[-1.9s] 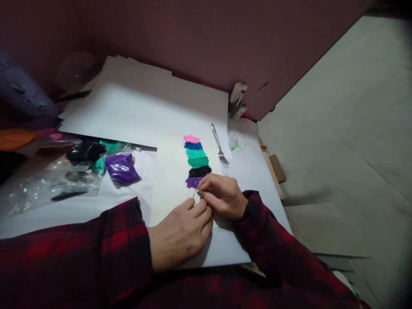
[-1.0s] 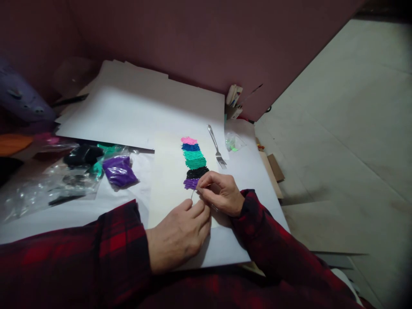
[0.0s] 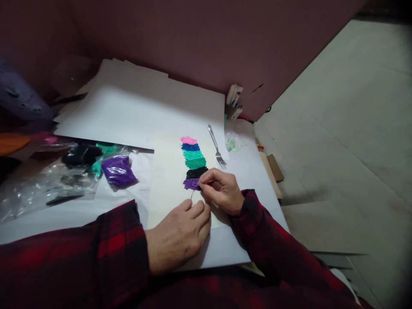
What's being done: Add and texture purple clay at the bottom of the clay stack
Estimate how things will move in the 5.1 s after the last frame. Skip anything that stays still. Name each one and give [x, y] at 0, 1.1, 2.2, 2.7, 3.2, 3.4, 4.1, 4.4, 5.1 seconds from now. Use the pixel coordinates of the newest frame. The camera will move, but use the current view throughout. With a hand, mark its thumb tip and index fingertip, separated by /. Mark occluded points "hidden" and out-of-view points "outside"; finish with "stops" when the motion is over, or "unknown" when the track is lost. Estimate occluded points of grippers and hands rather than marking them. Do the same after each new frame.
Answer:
thin toothpick tool: [198, 183] [199, 180] [197, 182] [198, 180] [201, 177] [201, 177] stops
right hand: [203, 186]/[204, 188] [204, 183]/[204, 185] [205, 186]/[203, 188] [205, 184]/[204, 186] [206, 179]/[205, 180] [206, 178]/[205, 179] [206, 176]/[204, 176] stops

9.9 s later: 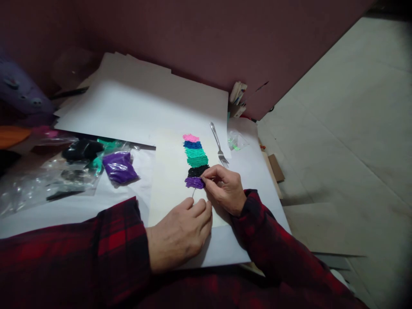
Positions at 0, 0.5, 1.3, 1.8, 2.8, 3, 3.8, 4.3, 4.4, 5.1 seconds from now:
thin toothpick tool: [201, 176] [201, 176] [201, 175] [201, 176] [204, 172] [211, 167] [224, 158] [233, 160] [237, 159] hidden
left hand: [207, 226]/[212, 216] [207, 227]/[212, 217] [206, 227]/[212, 216] [206, 227]/[212, 216] [206, 227]/[212, 216] [207, 228]/[213, 216] [206, 227]/[212, 219] [212, 227]/[211, 227] [214, 229]/[211, 230] [172, 151]/[151, 131]
right hand: [207, 179]/[205, 182] [206, 178]/[205, 179] [205, 176]/[205, 177] [205, 177]/[205, 178] [207, 171]/[208, 173] [215, 164]/[217, 165] [226, 160]/[222, 165] [233, 159]/[231, 158] [231, 158]/[230, 156] [223, 162]/[219, 160]

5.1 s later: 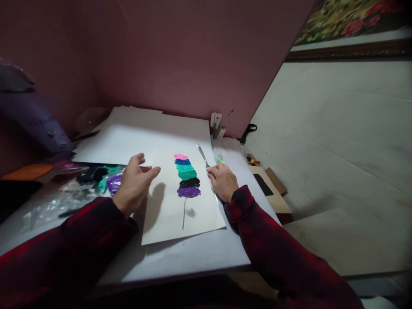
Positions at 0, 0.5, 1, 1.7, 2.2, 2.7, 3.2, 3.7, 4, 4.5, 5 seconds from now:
cream card with colorful clay stack: [183, 188] [175, 169] [188, 164] [189, 164] [187, 164] [188, 164] [188, 165] [187, 166] [187, 166] [188, 167] [200, 157]
left hand: [162, 165]/[146, 153] [164, 169]/[159, 158] [171, 170]/[170, 167] [175, 177]/[175, 172] [176, 178]/[176, 170] [177, 178]/[176, 170] [176, 179]/[177, 171] [175, 179]/[177, 172] [175, 179]/[176, 172] [176, 180]/[177, 174] [176, 177]/[179, 176]
right hand: [209, 173]/[207, 173] [213, 165]/[209, 164] [212, 166]/[209, 168] [216, 164]/[212, 166] [210, 170]/[209, 163] [209, 172]/[209, 163] [210, 170]/[209, 164] [210, 171]/[209, 164] [210, 171]/[208, 164] [210, 171]/[209, 164] [218, 165]/[219, 158]

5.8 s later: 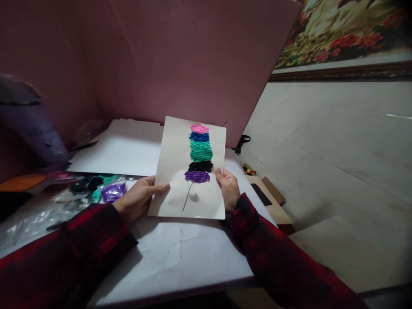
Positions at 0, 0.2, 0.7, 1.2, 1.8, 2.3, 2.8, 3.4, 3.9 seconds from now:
cream card with colorful clay stack: [192, 167] [192, 168] [191, 170] [190, 171] [184, 175] [184, 176] stops
left hand: [173, 186]/[176, 182] [174, 186]/[176, 183] [172, 187]/[175, 183] [170, 179]/[175, 181] [171, 181]/[174, 180] stops
right hand: [214, 168]/[212, 167] [216, 167]/[212, 167] [216, 167]/[212, 170] [215, 169]/[211, 172] [210, 172]/[207, 174] [207, 174]/[206, 170] unknown

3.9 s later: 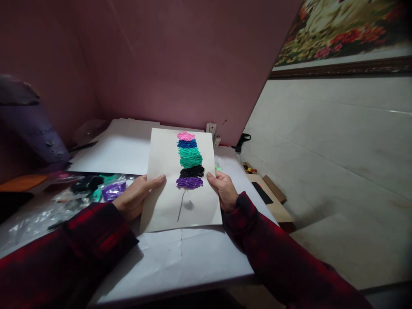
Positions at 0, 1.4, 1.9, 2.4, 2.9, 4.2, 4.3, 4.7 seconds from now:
cream card with colorful clay stack: [182, 176] [182, 183] [181, 184] [180, 184] [181, 184] [183, 172] [183, 172] [199, 161]
left hand: [169, 181]/[172, 178] [168, 194]/[175, 185] [169, 194]/[175, 186] [169, 194]/[176, 185] [169, 194]/[176, 184] [169, 188]/[174, 178] [168, 187]/[174, 178] [168, 181]/[171, 179]
right hand: [206, 174]/[203, 172] [208, 175]/[209, 166] [198, 193]/[186, 195] [191, 197]/[185, 199] [204, 188]/[191, 189] [206, 176]/[208, 172] [206, 176]/[208, 172] [215, 170]/[218, 166]

